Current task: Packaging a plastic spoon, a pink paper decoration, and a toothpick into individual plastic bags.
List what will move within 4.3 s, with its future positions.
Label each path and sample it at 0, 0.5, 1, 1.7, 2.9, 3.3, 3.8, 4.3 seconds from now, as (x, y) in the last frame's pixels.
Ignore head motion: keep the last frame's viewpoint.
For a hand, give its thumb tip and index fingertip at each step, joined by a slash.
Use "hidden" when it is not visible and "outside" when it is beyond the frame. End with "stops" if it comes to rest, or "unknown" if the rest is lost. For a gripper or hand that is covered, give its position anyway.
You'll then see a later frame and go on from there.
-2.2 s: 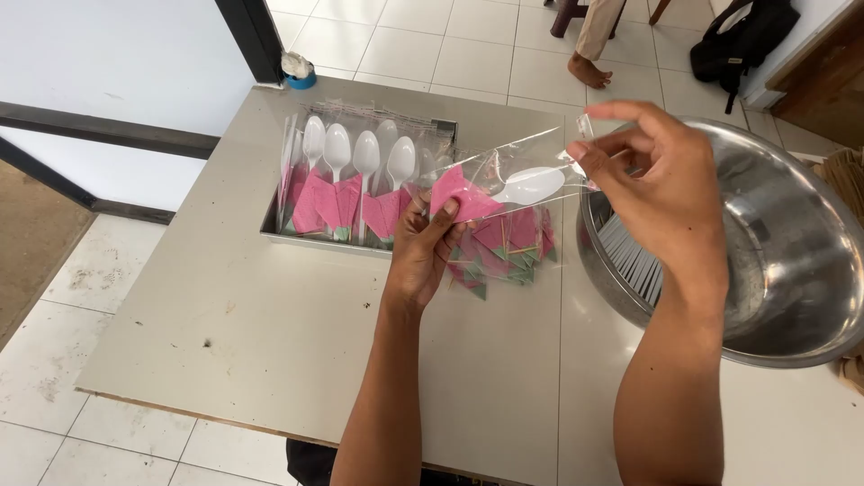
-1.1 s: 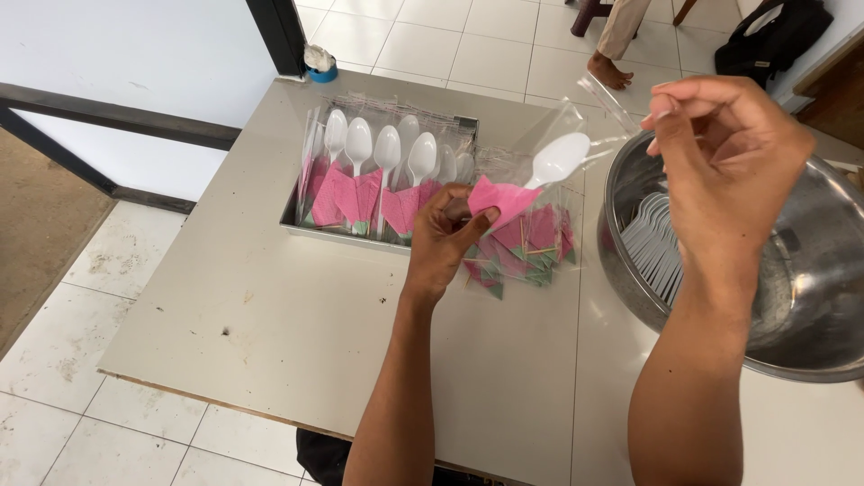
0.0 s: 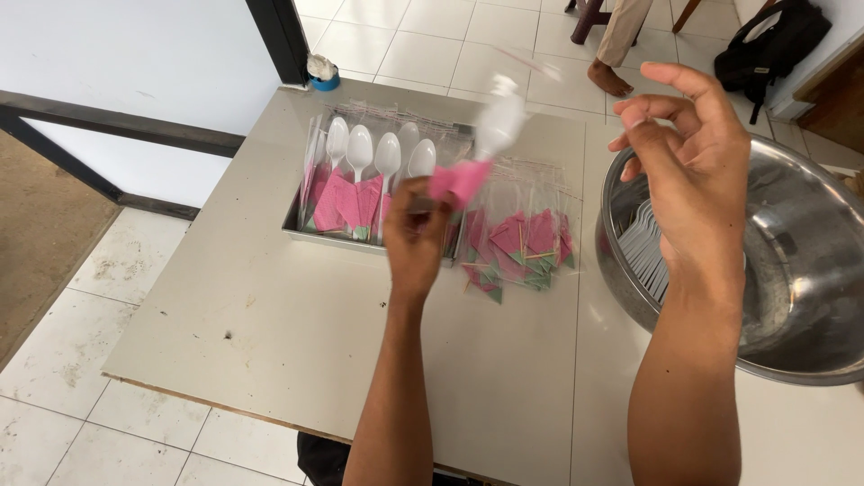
clear bag with white spoon and pink paper: (483, 149) (402, 157) (425, 163) (432, 174) stops
rectangular metal tray: (381, 185) (381, 185) (381, 185) (381, 185) (393, 184) (392, 180) (386, 195) (386, 209)
left hand: (449, 198)/(443, 189) (408, 200)/(392, 179) (454, 200)/(429, 171) (415, 182)/(387, 154) (353, 190)/(326, 170) (382, 204)/(354, 169) (440, 245)/(434, 169) (443, 244)/(440, 171)
right hand: (637, 122)/(643, 74) (605, 139)/(609, 85) (592, 144)/(588, 102) (559, 168)/(551, 133) (440, 252)/(432, 245) (456, 235)/(444, 234) (451, 255)/(443, 253) (447, 283)/(442, 281)

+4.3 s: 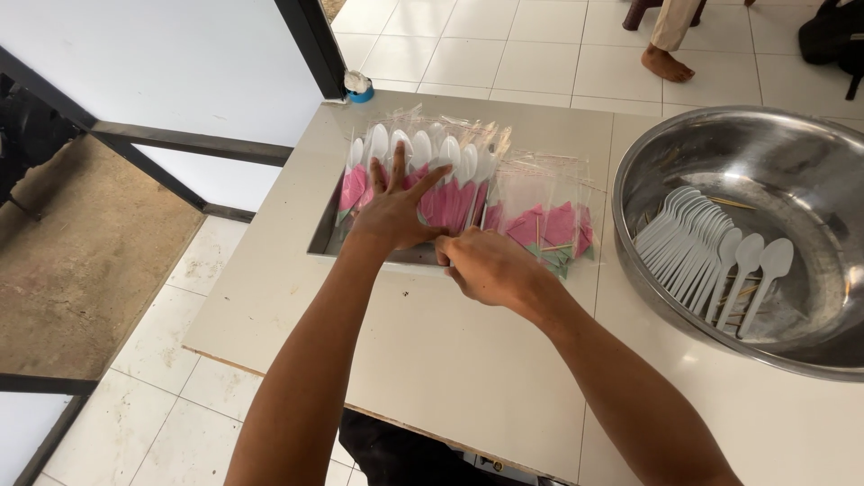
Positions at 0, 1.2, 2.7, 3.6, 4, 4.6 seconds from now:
clear bag with pink paper decoration: hidden (534, 215) (504, 183) (521, 153) (462, 163) (438, 184)
left hand: (452, 235)/(449, 168) (394, 207)/(388, 168) (505, 170)/(505, 168) (483, 185)/(452, 165) (419, 183)/(410, 152) (403, 178)/(388, 162)
right hand: (455, 270)/(450, 269) (512, 219)/(520, 205) (530, 163)/(545, 122) (557, 124)/(550, 128) (485, 189)/(471, 178) (480, 222)/(496, 226)

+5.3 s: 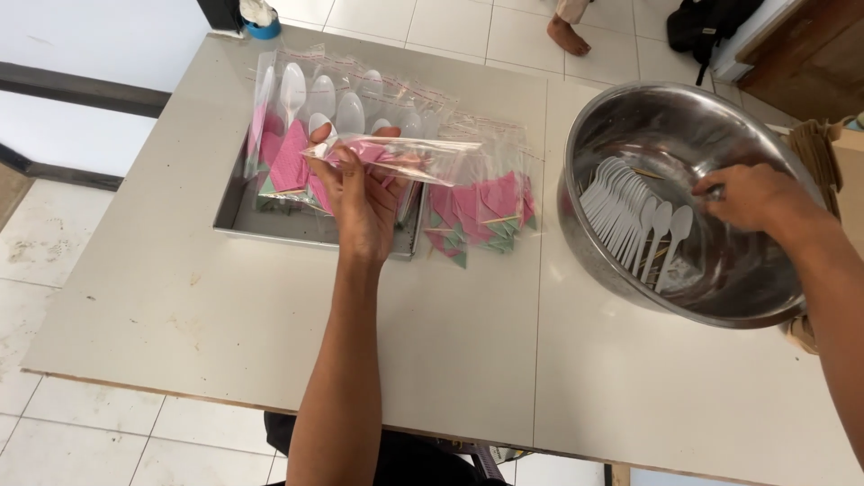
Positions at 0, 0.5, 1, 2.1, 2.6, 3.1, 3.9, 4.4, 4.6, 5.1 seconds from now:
clear bag with pink paper decoration: (398, 157) (383, 151) (371, 150) (417, 98) (430, 95) (325, 122) (296, 138) (287, 139) (281, 142) (284, 148)
white plastic spoon: (710, 193) (739, 181) (551, 187) (412, 110) (442, 104) (334, 122) (301, 129) (288, 135) (284, 139) (288, 145)
clear bag with pink paper decoration: hidden hidden hidden hidden hidden hidden (492, 186) (488, 185) (488, 184) (497, 163)
left hand: (342, 148)/(336, 134) (329, 147)/(331, 137) (318, 148)/(322, 129) (350, 141)/(364, 127) (394, 156)/(374, 172) (318, 181)/(292, 151) (346, 162)/(314, 145) (334, 157)/(305, 148) (320, 155)/(258, 128) (321, 163)/(272, 157)
right hand: (702, 204)/(697, 195) (774, 161)/(779, 159) (637, 188)/(647, 182) (450, 108)/(455, 81) (480, 79)/(537, 16) (496, 68)/outside (461, 172)/(462, 152) (480, 187)/(481, 140) (485, 190)/(489, 141) (512, 169)/(495, 139)

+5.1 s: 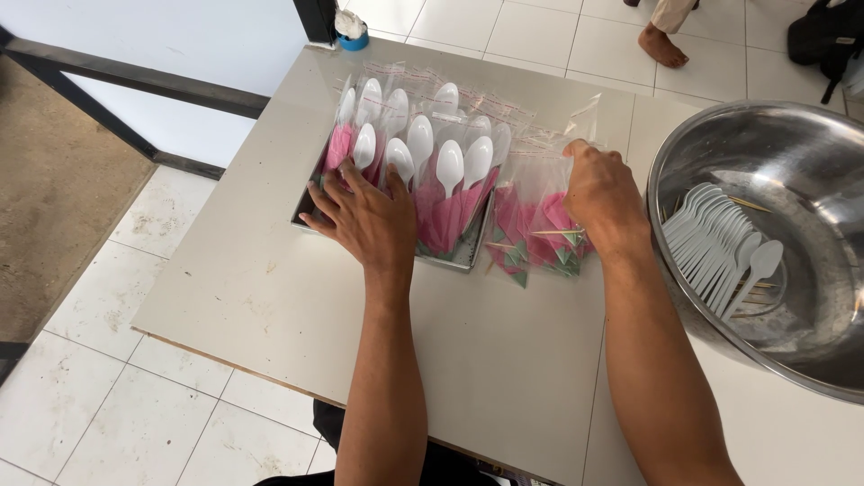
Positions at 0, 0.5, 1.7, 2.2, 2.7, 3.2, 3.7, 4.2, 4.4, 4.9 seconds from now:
white plastic spoon: (363, 154) (357, 171) stops
clear bag with pink paper decoration: (570, 182) (587, 119) (514, 194) (496, 215) (525, 234) (497, 216) (493, 220) (498, 206) (502, 202) (510, 136)
left hand: (392, 171)/(348, 163) (472, 170)/(474, 139) (499, 183)/(496, 185) (454, 175)/(498, 190) (517, 231)/(525, 225) (497, 187)/(490, 191) (499, 185)/(488, 183) (497, 183)/(497, 180) (499, 183)/(493, 173) (467, 165)/(464, 164)
right hand: (586, 190)/(570, 156) (601, 155)/(570, 146) (518, 174)/(483, 135) (515, 168)/(509, 180) (545, 162)/(538, 189) (503, 186)/(489, 155) (512, 184)/(512, 178) (518, 168)/(515, 162) (519, 156)/(518, 159) (551, 110)/(547, 112)

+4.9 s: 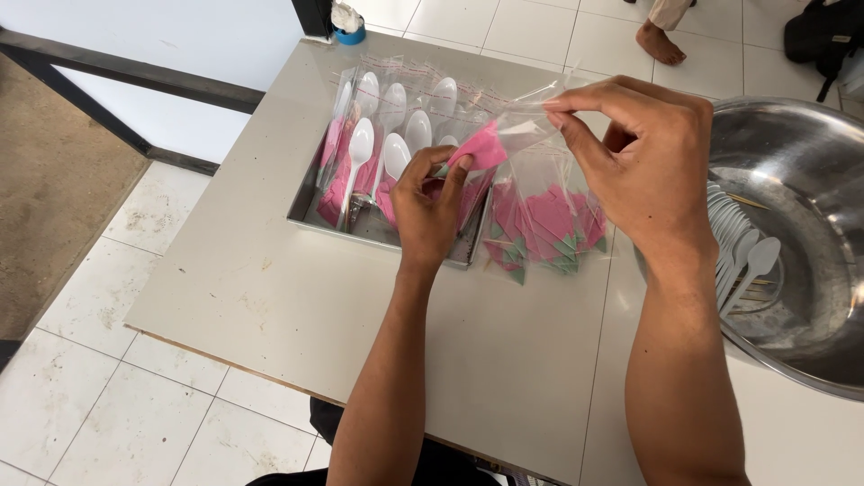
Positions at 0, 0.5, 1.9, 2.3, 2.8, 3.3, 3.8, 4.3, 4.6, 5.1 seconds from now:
clear bag with pink paper decoration: (510, 130) (514, 122) (525, 183) (496, 172) (481, 169) (492, 183) (497, 182) (497, 131) (455, 136) (441, 151)
left hand: (467, 159)/(464, 158) (469, 160)/(467, 160) (469, 173)/(521, 183) (489, 177)/(497, 171) (487, 178)/(478, 177) (500, 185)/(490, 185) (498, 179)/(483, 178) (412, 147)/(403, 138) (376, 149)/(364, 115) (375, 151)/(372, 113)
right hand: (553, 102)/(549, 104) (566, 105)/(575, 107) (557, 127)/(551, 80) (518, 159)/(508, 118) (482, 174)/(473, 142) (498, 183)/(503, 176) (504, 176)/(503, 150) (523, 134)/(497, 124) (502, 181)/(494, 175) (481, 194)/(440, 164)

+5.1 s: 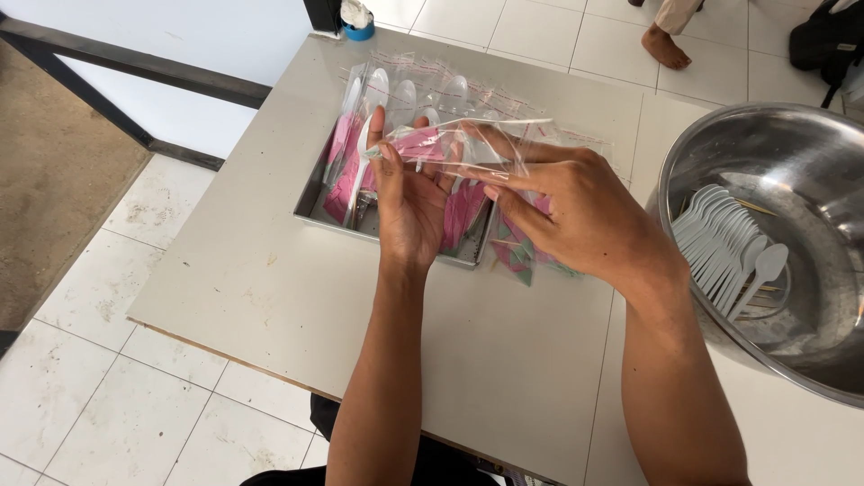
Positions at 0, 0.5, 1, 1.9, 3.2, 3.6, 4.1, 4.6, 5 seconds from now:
clear bag with pink paper decoration: (452, 149) (460, 156) (462, 147) (456, 138) (444, 134) (464, 155) (469, 162) (535, 102) (563, 113)
white plastic spoon: (760, 279) (760, 279) (760, 279) hidden (687, 198) (490, 162) (479, 173) (525, 109) (551, 118)
left hand: (386, 147)/(382, 109) (396, 151)/(387, 127) (398, 147)/(397, 127) (410, 145)/(396, 127) (395, 150)/(404, 130) (401, 151)/(412, 127) (393, 150)/(425, 127) (476, 165)/(471, 146) (501, 177)/(497, 160)
right hand: (493, 193)/(453, 161) (497, 192)/(489, 197) (490, 191)/(480, 164) (672, 178)/(663, 158) (830, 214)/(833, 210) (557, 145)/(542, 157) (468, 203)/(491, 156) (552, 94)/outside (559, 102)/(567, 101)

